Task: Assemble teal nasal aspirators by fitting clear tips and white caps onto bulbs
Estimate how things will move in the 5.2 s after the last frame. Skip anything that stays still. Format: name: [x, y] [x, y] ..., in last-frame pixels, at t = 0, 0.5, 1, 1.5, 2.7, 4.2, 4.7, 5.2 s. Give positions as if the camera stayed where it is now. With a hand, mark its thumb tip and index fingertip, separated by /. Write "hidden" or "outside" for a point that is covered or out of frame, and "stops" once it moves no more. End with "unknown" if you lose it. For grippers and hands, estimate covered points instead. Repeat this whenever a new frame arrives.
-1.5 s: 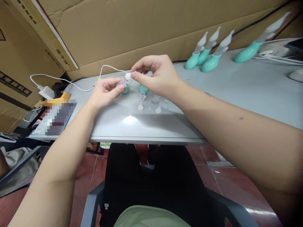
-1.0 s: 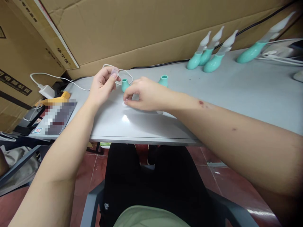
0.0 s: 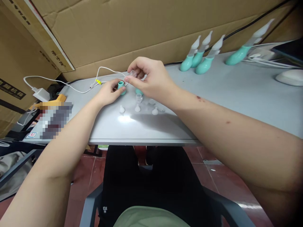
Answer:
teal bulb: [121, 87] [118, 87] [116, 89] [118, 91] [120, 95] [112, 85] [111, 88] [111, 92]
clear plastic tube: [131, 76] [130, 76] [128, 81] [130, 84] [131, 90] [120, 80] [117, 83] [122, 84]
white nozzle cap: [122, 110] [122, 110] [122, 110] [122, 110] [122, 110] [122, 110] [121, 100] [126, 79]
left hand: [129, 86]/[125, 85] [128, 88]/[126, 85] [130, 85]/[125, 89] [135, 90]/[124, 91] [131, 98]/[123, 99] [122, 81]/[120, 85] [121, 84]/[118, 88] [125, 86]/[122, 91]
right hand: [127, 78]/[131, 77] [125, 75]/[128, 78] [118, 79]/[126, 82] [126, 87]/[129, 85] [125, 93]/[128, 93] [123, 101]/[123, 105] [121, 101]/[124, 104] [120, 80]/[127, 79]

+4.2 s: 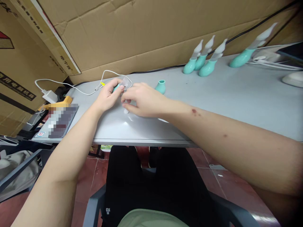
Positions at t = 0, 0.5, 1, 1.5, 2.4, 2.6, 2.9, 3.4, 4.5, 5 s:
teal bulb: [117, 88] [117, 90] [117, 93] [117, 93] [119, 93] [119, 93] [120, 94] [119, 91] stops
clear plastic tube: [124, 83] [121, 85] [126, 87] [125, 88] [125, 89] [126, 89] [126, 90] [124, 87] [116, 82] [117, 82]
white nozzle cap: [126, 110] [125, 102] [130, 82] [131, 86] [130, 88] [130, 87] [131, 89] [129, 83] [114, 76] [116, 76]
left hand: [126, 84]/[124, 87] [125, 86]/[121, 90] [129, 89]/[125, 93] [130, 89]/[126, 94] [129, 92]/[128, 93] [130, 91]/[129, 92] [131, 93]/[131, 91] [128, 88]/[129, 86] [121, 82]/[109, 70] [142, 110]/[142, 104]
right hand: [127, 103]/[126, 107] [125, 102]/[128, 105] [124, 83]/[130, 82] [125, 92]/[127, 87] [124, 91]/[130, 87] [125, 90]/[130, 86] [129, 91]/[130, 91] [129, 87]/[127, 85] [149, 98]/[146, 101] [152, 110]/[152, 113]

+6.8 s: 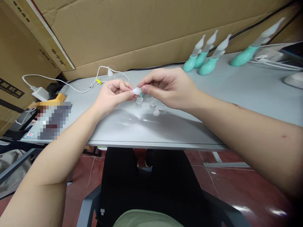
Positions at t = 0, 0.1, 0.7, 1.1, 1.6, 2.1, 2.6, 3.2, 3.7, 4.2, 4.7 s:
white nozzle cap: [136, 91] [136, 91] [136, 88] [137, 86] [136, 88] [138, 91] [138, 93] [138, 96] [142, 87] [146, 80] [143, 92]
left hand: [139, 94]/[123, 95] [139, 93]/[124, 95] [139, 90]/[122, 94] [137, 89]/[122, 92] [139, 90]/[124, 93] [139, 94]/[135, 88] [142, 97]/[134, 94] [138, 102]/[135, 96] [139, 94]/[136, 85] [140, 104]/[141, 95] [138, 101]/[137, 98]
right hand: [138, 91]/[137, 91] [137, 91]/[139, 90] [139, 89]/[138, 87] [139, 88]/[139, 88] [136, 89]/[140, 87] [132, 95]/[142, 92] [132, 96]/[143, 94] [132, 101]/[141, 95] [135, 93]/[144, 83] [139, 86]/[145, 82] [142, 98]/[143, 93]

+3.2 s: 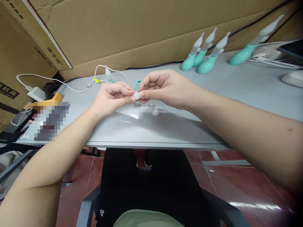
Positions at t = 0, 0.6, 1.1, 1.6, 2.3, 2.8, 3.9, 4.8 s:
clear plastic tube: [138, 100] [138, 100] [137, 99] [136, 97] [133, 95] [135, 94] stops
white nozzle cap: [136, 96] [140, 86] [144, 79] [141, 91] [134, 117] stops
left hand: [137, 101]/[133, 95] [137, 93]/[134, 84] [138, 103]/[139, 94] [136, 101]/[135, 97] [134, 97]/[134, 93] [135, 99]/[136, 96] [135, 99]/[135, 95] [138, 96]/[137, 88]
right hand: [130, 101]/[139, 94] [133, 93]/[142, 82] [137, 85]/[143, 81] [140, 97]/[141, 92] [144, 100]/[146, 105] [152, 101]/[150, 106] unknown

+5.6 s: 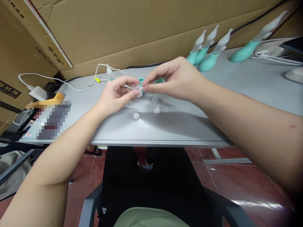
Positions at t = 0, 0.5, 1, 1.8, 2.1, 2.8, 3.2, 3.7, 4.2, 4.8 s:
clear plastic tube: [138, 91] [139, 92] [139, 93] [139, 93] [139, 94] [139, 94] [138, 95] [137, 90] [142, 88] [154, 74]
left hand: [144, 91]/[139, 85] [145, 92]/[138, 86] [144, 94]/[141, 87] [144, 93]/[140, 86] [143, 95]/[141, 88] [142, 95]/[140, 86] [142, 99]/[140, 88] [143, 95]/[137, 83] [147, 91]/[143, 71] [144, 78]/[142, 66]
right hand: [137, 92]/[142, 88] [136, 93]/[143, 90] [136, 100]/[144, 92] [137, 97]/[143, 89] [136, 98]/[143, 90] [136, 98]/[143, 89] [136, 100]/[143, 92] [137, 92]/[142, 84] [139, 88]/[143, 85] [147, 68]/[153, 67]

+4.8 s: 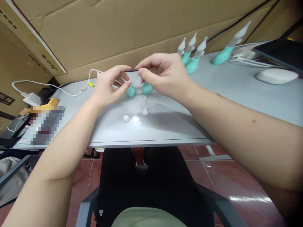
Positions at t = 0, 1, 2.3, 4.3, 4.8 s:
teal bulb: [131, 91] [130, 90] [130, 90] [120, 86] [121, 91]
clear plastic tube: [139, 79] [137, 74] [137, 82] [135, 79] [134, 85]
left hand: [131, 83]/[130, 72] [130, 92]/[129, 77] [131, 94]/[133, 84] [136, 82]/[135, 76] [138, 89]/[137, 84]
right hand: [132, 74]/[137, 74] [130, 73]/[137, 74] [135, 79]/[136, 82] [128, 84]/[131, 85] [135, 88]/[127, 92]

